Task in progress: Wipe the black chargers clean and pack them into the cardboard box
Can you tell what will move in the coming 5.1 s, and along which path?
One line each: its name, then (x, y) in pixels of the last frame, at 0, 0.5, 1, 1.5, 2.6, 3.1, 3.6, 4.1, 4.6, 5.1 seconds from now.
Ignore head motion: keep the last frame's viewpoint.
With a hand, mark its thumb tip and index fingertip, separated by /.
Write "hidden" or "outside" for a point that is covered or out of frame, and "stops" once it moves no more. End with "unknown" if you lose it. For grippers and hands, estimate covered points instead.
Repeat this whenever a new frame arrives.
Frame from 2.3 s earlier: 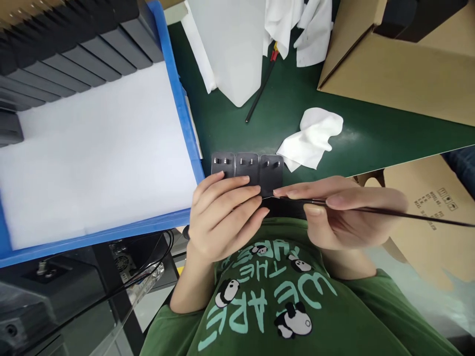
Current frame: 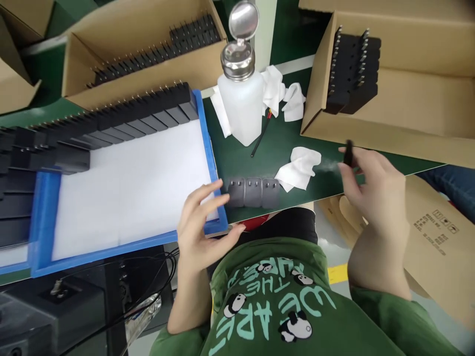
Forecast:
black charger: (253, 193) (255, 197) (256, 197) (253, 193) (253, 193) (253, 193) (256, 211) (260, 213) (244, 223) (233, 230)
black tweezers: (347, 156) (318, 155) stops
white wiping cloth: (298, 168) (295, 176) (285, 201) (302, 196) (293, 169) (304, 161) (258, 172) (280, 165) (285, 172) hidden
left hand: (241, 218)/(231, 198) (271, 209)/(266, 180) (268, 209)/(266, 179) (235, 215)/(222, 176) (227, 213)/(228, 195) (233, 223)/(237, 212) (266, 215)/(276, 206) (268, 211)/(275, 206) (265, 214)/(277, 204) (271, 213)/(273, 206)
right hand: (342, 165)/(340, 152) (305, 181)/(294, 179) (300, 213)/(280, 214) (315, 200)/(297, 201) (295, 185)/(289, 172) (298, 167)/(294, 161) (258, 169)/(255, 185) (285, 161)/(277, 183) (281, 178)/(271, 167) unknown

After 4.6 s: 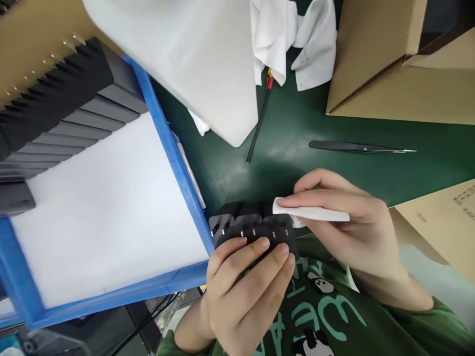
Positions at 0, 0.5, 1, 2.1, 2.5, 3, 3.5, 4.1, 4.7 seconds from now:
black charger: (224, 225) (222, 225) (227, 238) stops
black charger: (250, 223) (239, 227) (255, 217) (285, 204) (287, 212) (284, 215) (285, 215) (255, 207) (245, 187)
black charger: (279, 227) (279, 226) (281, 238) stops
white wiping cloth: (310, 212) hidden hidden (317, 189) (323, 188) (324, 190) (323, 193) (378, 318) hidden
left hand: (277, 261)/(298, 258) (287, 267)/(291, 263) unknown

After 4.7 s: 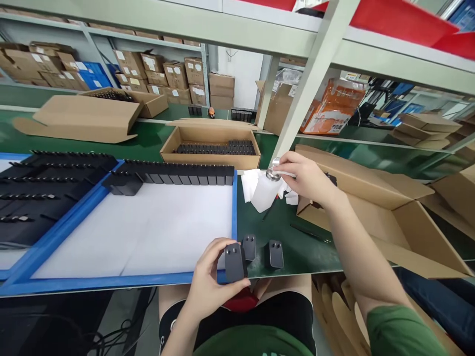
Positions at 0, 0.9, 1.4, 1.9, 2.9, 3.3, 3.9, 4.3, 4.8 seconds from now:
black charger: (235, 262) (265, 311) (261, 329) (259, 328) (266, 343) (264, 337) (285, 340) (271, 325) (273, 304)
white wiping cloth: (281, 171) (255, 263) (277, 269) (276, 263) (291, 286) (288, 284) (274, 282) (275, 301) (296, 318)
left hand: (246, 275)/(238, 246) (269, 328)/(254, 269) (269, 335)/(251, 267) (273, 332)/(255, 268) (283, 348)/(262, 276) (283, 346)/(265, 277) outside/(271, 282) (283, 338)/(264, 276) (276, 315)/(259, 270)
right hand: (284, 171)/(272, 173) (265, 271)/(256, 269) (302, 292)/(282, 295) (284, 276)/(270, 275) (302, 285)/(295, 291) (296, 284)/(288, 290) (280, 286)/(270, 287) (282, 311)/(273, 307) (293, 315)/(284, 319)

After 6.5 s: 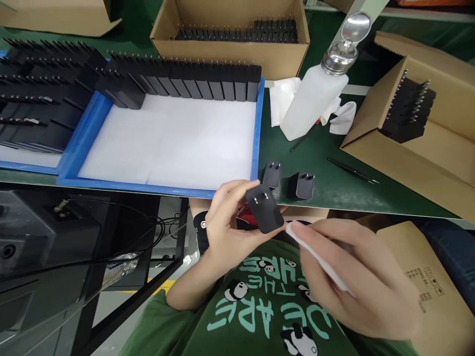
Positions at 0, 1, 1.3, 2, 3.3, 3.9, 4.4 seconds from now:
black charger: (272, 176) (272, 176) (272, 176) (272, 176) (272, 176) (266, 173) (337, 131)
black charger: (264, 209) (279, 229) (286, 236) (291, 265) (292, 168) (280, 178) (325, 151)
black charger: (304, 186) (304, 186) (304, 186) (304, 186) (304, 186) (306, 181) (309, 176)
white wiping cloth: (315, 255) hidden hidden (337, 198) (324, 175) (333, 174) (333, 174)
left hand: (285, 222)/(263, 186) (300, 258)/(286, 197) (306, 267)/(295, 202) (298, 280)/(301, 224) (270, 187)/(277, 142) (267, 187)/(257, 129) (285, 183)/(269, 126)

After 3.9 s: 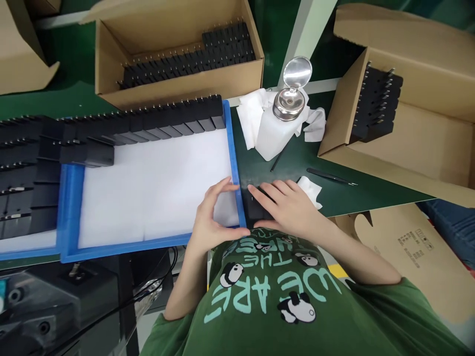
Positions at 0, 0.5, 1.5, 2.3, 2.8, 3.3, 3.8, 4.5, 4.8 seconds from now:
black charger: (251, 206) (299, 180) (346, 174) (357, 176) (351, 178) (342, 230) (281, 218) (415, 122) (407, 107)
black charger: (264, 210) (292, 202) (327, 200) (332, 205) (328, 208) (301, 236) (279, 207) (421, 111) (413, 96)
black charger: (287, 211) (286, 215) (308, 222) (311, 223) (309, 228) (290, 233) (273, 191) (425, 98) (417, 86)
left hand: (251, 235)/(230, 178) (260, 250)/(235, 194) (311, 232)/(306, 223) (307, 232)/(306, 229) (301, 235)/(298, 228) (288, 254)/(297, 204) (285, 219)/(259, 175) (203, 183)/(190, 161) (203, 187)/(195, 166)
right hand: (255, 225)/(252, 189) (318, 202)/(287, 168) (375, 192)/(301, 162) (396, 194)/(317, 163) (396, 195)/(315, 166) (349, 280)/(322, 183) (297, 253)/(293, 166) (404, 136)/(431, 79) (396, 110)/(410, 83)

